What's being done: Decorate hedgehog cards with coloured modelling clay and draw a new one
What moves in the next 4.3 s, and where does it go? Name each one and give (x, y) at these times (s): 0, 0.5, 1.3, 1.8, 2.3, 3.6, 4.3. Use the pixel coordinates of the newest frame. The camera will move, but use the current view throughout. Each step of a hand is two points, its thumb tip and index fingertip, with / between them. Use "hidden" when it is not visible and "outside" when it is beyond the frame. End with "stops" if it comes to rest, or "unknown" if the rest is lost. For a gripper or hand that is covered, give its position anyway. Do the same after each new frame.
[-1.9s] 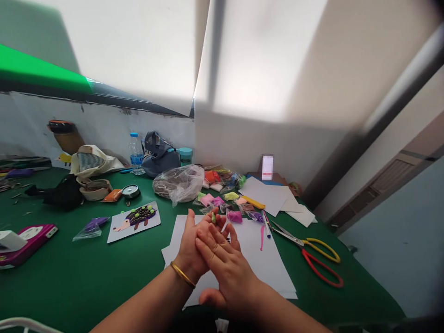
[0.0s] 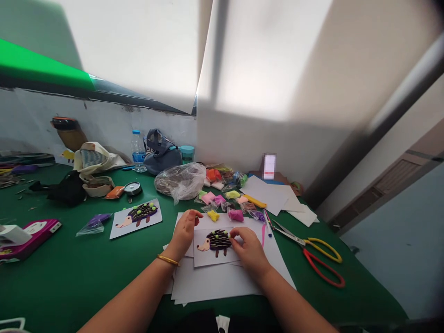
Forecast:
left hand: (195, 211)/(200, 217) (202, 216)/(205, 222) (202, 216)/(205, 223) (203, 216)/(206, 223) (218, 236)/(221, 217) (203, 210)/(220, 210) (195, 212)/(220, 212)
right hand: (233, 237)/(230, 237) (226, 236)/(224, 238) (227, 237)/(224, 238) (226, 237)/(223, 239) (222, 240)/(219, 231) (213, 256)/(203, 241) (206, 303)/(204, 238)

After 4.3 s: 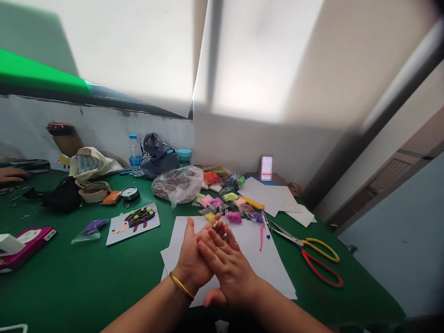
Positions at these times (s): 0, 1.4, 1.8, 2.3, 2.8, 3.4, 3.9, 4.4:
light green clay lump: (215, 224) (215, 220) (218, 222) (210, 220) (196, 211) hidden hidden hidden
left hand: (192, 216)/(217, 215) (191, 212)/(216, 209) (195, 214)/(217, 210) (193, 213)/(215, 211) (182, 204)/(200, 202) (188, 209)/(199, 212) stops
right hand: (204, 309)/(201, 242) (205, 307)/(200, 247) (204, 302)/(203, 240) (214, 259)/(200, 246) (233, 234)/(229, 232) (225, 244)/(222, 245) stops

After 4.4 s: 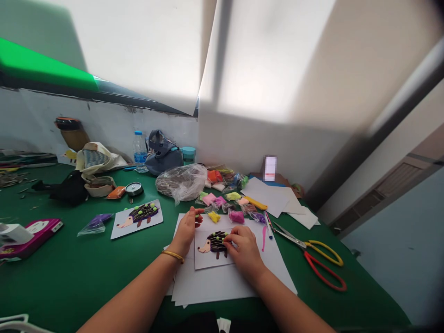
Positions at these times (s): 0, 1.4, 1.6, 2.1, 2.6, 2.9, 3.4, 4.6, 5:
light green clay lump: hidden hidden hidden hidden hidden hidden (223, 225) hidden (213, 216)
left hand: (194, 207)/(204, 211) (215, 225)/(215, 212) (224, 237)/(227, 220) (230, 235)/(227, 245) (230, 235)/(224, 244) (223, 222)/(224, 217) (199, 212)/(223, 212) (198, 210)/(221, 209) (196, 209)/(218, 206)
right hand: (226, 240)/(224, 241) (235, 236)/(230, 229) (227, 241)/(223, 232) (228, 241)/(223, 238) (235, 237)/(231, 240) (229, 243)/(220, 239) (207, 300)/(209, 237) (208, 287)/(207, 229) (208, 290)/(206, 232)

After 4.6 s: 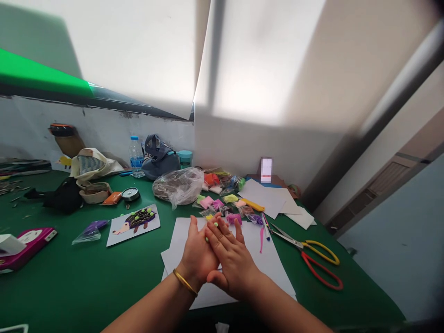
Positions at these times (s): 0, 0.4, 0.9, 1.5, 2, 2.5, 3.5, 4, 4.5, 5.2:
small green clay ball: (207, 240) (204, 239) (206, 244) (209, 249) (237, 231) (231, 237) (218, 249) stops
left hand: (194, 214)/(218, 213) (192, 213)/(215, 210) (194, 213)/(215, 211) (195, 214)/(217, 214) (190, 208)/(199, 207) (196, 214)/(201, 216) (199, 216)/(203, 218) (200, 217)/(203, 218) (201, 217)/(203, 218) (198, 218)/(201, 215)
right hand: (205, 292)/(203, 233) (205, 295)/(203, 236) (205, 305)/(201, 239) (214, 251)/(206, 238) (238, 232)/(237, 230) (235, 241)/(232, 239) (222, 250)/(219, 250) (221, 253)/(218, 253) (220, 251)/(217, 251) (228, 240)/(225, 239)

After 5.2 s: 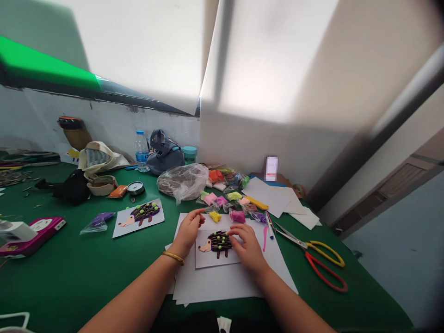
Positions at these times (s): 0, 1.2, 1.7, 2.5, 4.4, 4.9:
left hand: (202, 214)/(205, 211) (232, 236)/(227, 245) (231, 241)/(227, 249) (227, 225)/(226, 230) (211, 212)/(225, 204) (212, 210)/(228, 203)
right hand: (232, 236)/(228, 235) (230, 238)/(226, 239) (231, 245)/(227, 244) (232, 240)/(230, 241) (211, 261)/(211, 213) (208, 261)/(210, 213)

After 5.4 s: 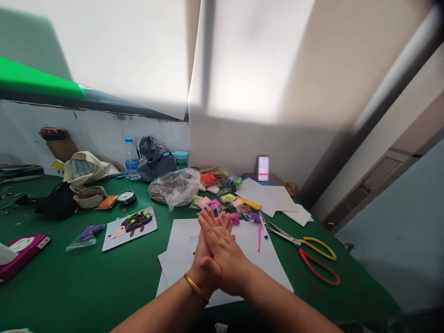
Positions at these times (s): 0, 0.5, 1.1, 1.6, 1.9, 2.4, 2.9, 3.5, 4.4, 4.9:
small green clay ball: hidden hidden (213, 250) (231, 230) (234, 229) hidden hidden hidden hidden hidden
left hand: (201, 216)/(221, 207) (201, 218)/(221, 209) (200, 221)/(218, 217) (207, 221)/(208, 216) (199, 217)/(195, 217) (200, 221)/(198, 220) (202, 222)/(200, 223) (200, 219)/(198, 219) stops
right hand: (197, 263)/(201, 217) (196, 263)/(199, 219) (220, 246)/(212, 238) (232, 234)/(229, 228) (235, 230)/(233, 228) (233, 233)/(233, 235) (233, 232)/(236, 240) (233, 232)/(232, 236) (233, 232)/(232, 232) (232, 231)/(231, 233)

